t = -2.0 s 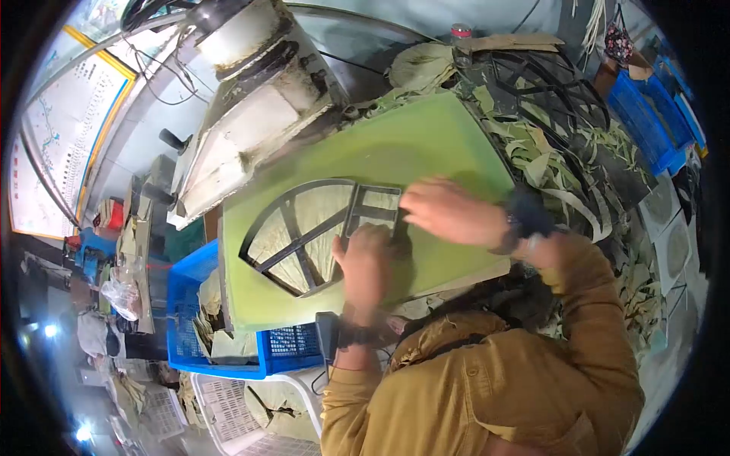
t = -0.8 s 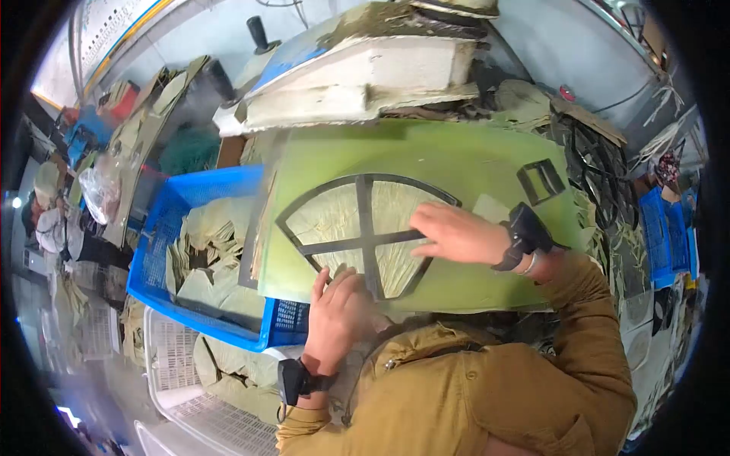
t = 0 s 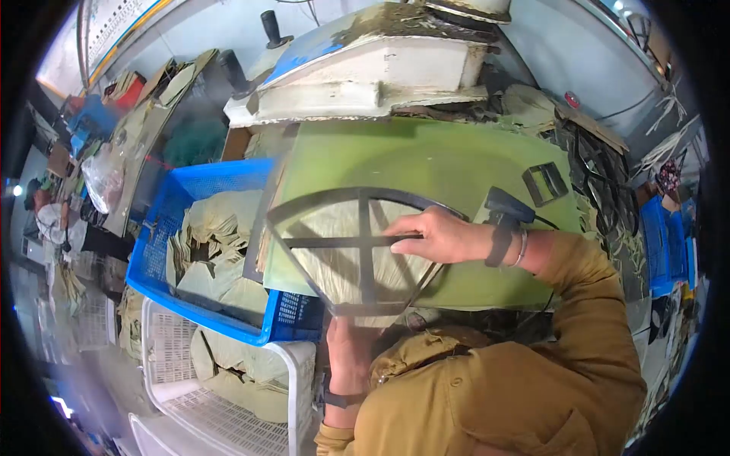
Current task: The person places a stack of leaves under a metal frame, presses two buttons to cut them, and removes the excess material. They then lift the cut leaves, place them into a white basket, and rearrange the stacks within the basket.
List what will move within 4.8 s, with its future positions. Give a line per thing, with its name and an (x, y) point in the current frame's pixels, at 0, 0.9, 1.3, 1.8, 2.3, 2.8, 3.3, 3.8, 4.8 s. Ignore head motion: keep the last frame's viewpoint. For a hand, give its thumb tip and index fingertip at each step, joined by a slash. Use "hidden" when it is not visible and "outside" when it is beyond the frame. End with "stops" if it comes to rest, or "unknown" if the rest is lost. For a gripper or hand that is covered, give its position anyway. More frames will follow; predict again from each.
single fan-shaped metal cutting die: (365, 242) (407, 162) (407, 162) (407, 162) hidden hidden hidden hidden hidden
fan-shaped stack of cut leaves: (359, 258) (350, 315) (294, 371) (246, 416) (248, 409) (244, 355) (269, 354) (232, 435) hidden
small rectangular stack of cut leaves: hidden (491, 222) (499, 211) (183, 318) (194, 137) hidden hidden hidden hidden
left hand: (342, 310)/(348, 301) (332, 365)/(325, 350) (287, 421)/(282, 412) (239, 449)/(236, 442) (227, 428)/(227, 425) (221, 370)/(220, 369) (240, 358)/(235, 363) (200, 391)/(200, 387) outside
right hand: (398, 248)/(388, 234) (497, 226)/(499, 200) (501, 210)/(492, 192) (183, 319)/(180, 303) (200, 148)/(209, 145) (193, 316)/(186, 298) (204, 316)/(188, 302) (206, 301)/(185, 300) outside

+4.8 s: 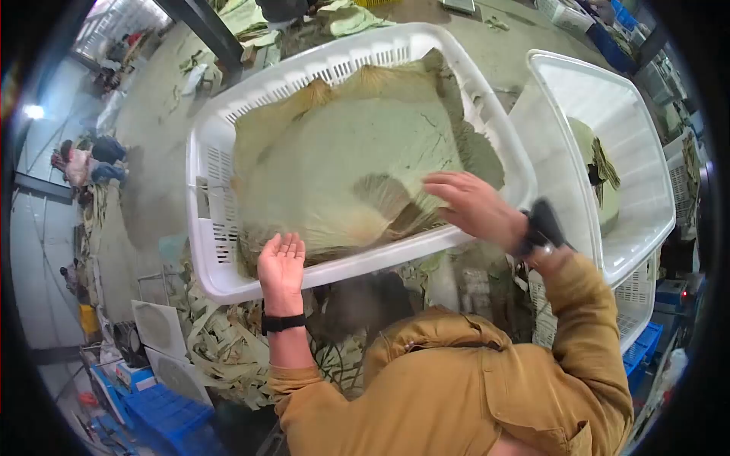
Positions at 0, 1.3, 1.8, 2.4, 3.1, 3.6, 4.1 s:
stack of large dried lotus leaves: (342, 171) (334, 167) (311, 159) (300, 113) outside hidden hidden
left hand: (276, 236)/(281, 234) (298, 190)/(307, 191) (264, 153)/(274, 149) (225, 131)/(241, 123) (206, 28)/outside unknown
right hand: (448, 214)/(431, 189) (364, 191)/(331, 178) (315, 125)/(305, 106) (341, 64)/(322, 85) (618, 54)/(582, 18) unknown

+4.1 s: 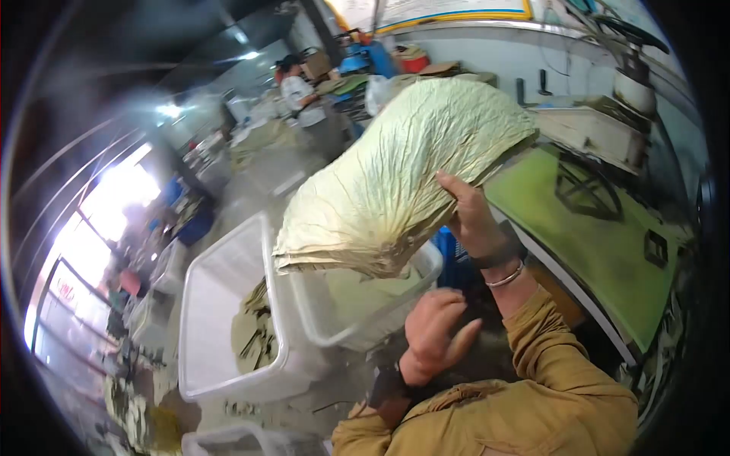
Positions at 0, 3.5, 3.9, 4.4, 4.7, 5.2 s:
stack of large dried lotus leaves: (399, 171) (568, 232) (574, 226) (581, 224) (573, 223) (579, 220)
double fan-shaped metal cutting die: hidden hidden hidden (621, 210) (586, 201) (584, 214)
left hand: (456, 306)/(448, 283) (535, 232)/(528, 234) (545, 222)/(541, 221) (563, 219)/(561, 223) (558, 216)/(557, 225) (554, 213)/(557, 218)

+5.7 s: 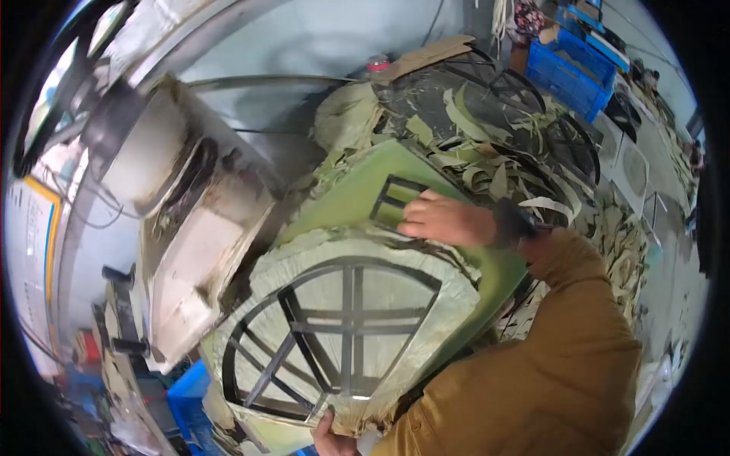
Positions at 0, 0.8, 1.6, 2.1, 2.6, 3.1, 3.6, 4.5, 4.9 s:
small rectangular metal cutting die: (400, 203) (417, 137) (427, 129) stops
double fan-shaped metal cutting die: (319, 333) (319, 333) (318, 326) (307, 328) (394, 301) stops
white and blue press swing arm: (200, 256) (200, 256) (200, 256) (200, 256) (202, 247) (210, 307) (274, 311) (313, 310) (261, 318)
left hand: (328, 411)/(330, 401) (315, 432)/(313, 432) (280, 412)/(262, 400) (270, 414)/(240, 397) (111, 333)/(113, 332) (144, 430)/(145, 418) outside/(226, 455) outside/(284, 445) (188, 454)/(199, 439)
right hand: (423, 230)/(413, 229) (411, 135)/(409, 133) (439, 277)/(433, 261) (436, 277)/(419, 250) (466, 338)/(461, 316) (437, 383)/(431, 373) outside (431, 380)/(415, 391) outside

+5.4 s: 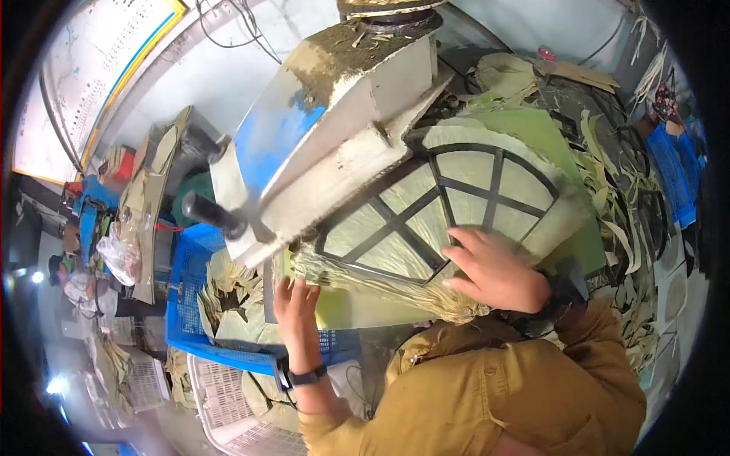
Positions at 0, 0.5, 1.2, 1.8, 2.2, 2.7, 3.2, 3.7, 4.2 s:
stack of large dried lotus leaves: (439, 217) (439, 216) (626, 266) (645, 357) hidden hidden hidden hidden hidden
double fan-shaped metal cutting die: (441, 205) (444, 205) (561, 229) (465, 208) (453, 210) (459, 259) (501, 197) (525, 152) (523, 151)
fan-shaped stack of cut leaves: (388, 234) (388, 234) (388, 234) (388, 234) (398, 221) (401, 273) (416, 266) (401, 275) (440, 260)
fan-shaped stack of cut leaves: (493, 194) (493, 194) (493, 194) (493, 194) (487, 205) (507, 260) (518, 262) stops
left hand: (302, 284)/(293, 276) (300, 241)/(296, 226) (535, 270)/(532, 237) (437, 283)/(419, 261) (425, 289)/(427, 279) (426, 346)/(419, 340) (457, 281)/(458, 263) (378, 337)/(369, 338) (462, 327)/(463, 316)
right hand: (451, 283)/(448, 252) (446, 292)/(454, 235) unknown

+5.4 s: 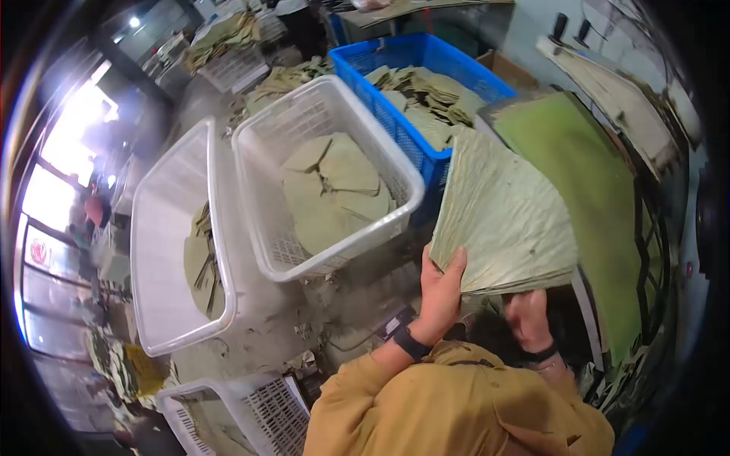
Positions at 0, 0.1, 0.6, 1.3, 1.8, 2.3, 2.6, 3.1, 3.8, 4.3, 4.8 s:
fan-shaped stack of cut leaves: (502, 217) (456, 208) (292, 201) (155, 269) (224, 288) (166, 338) hidden hidden hidden hidden hidden
fan-shaped stack of cut leaves: (506, 226) (465, 216) (311, 192) (160, 268) (227, 287) (167, 336) hidden hidden hidden hidden hidden
left hand: (463, 252)/(454, 236) (421, 258)/(410, 241) (273, 240)/(278, 226) (202, 339)/(199, 333) (217, 365)/(218, 359) (227, 416)/(228, 413) outside outside outside outside outside
right hand: (515, 292)/(519, 264) (460, 275)/(470, 247) (322, 212)/(324, 182) (160, 251)/(156, 242) (215, 279)/(212, 267) (153, 329)/(150, 328) (196, 432)/(187, 438) outside outside outside outside

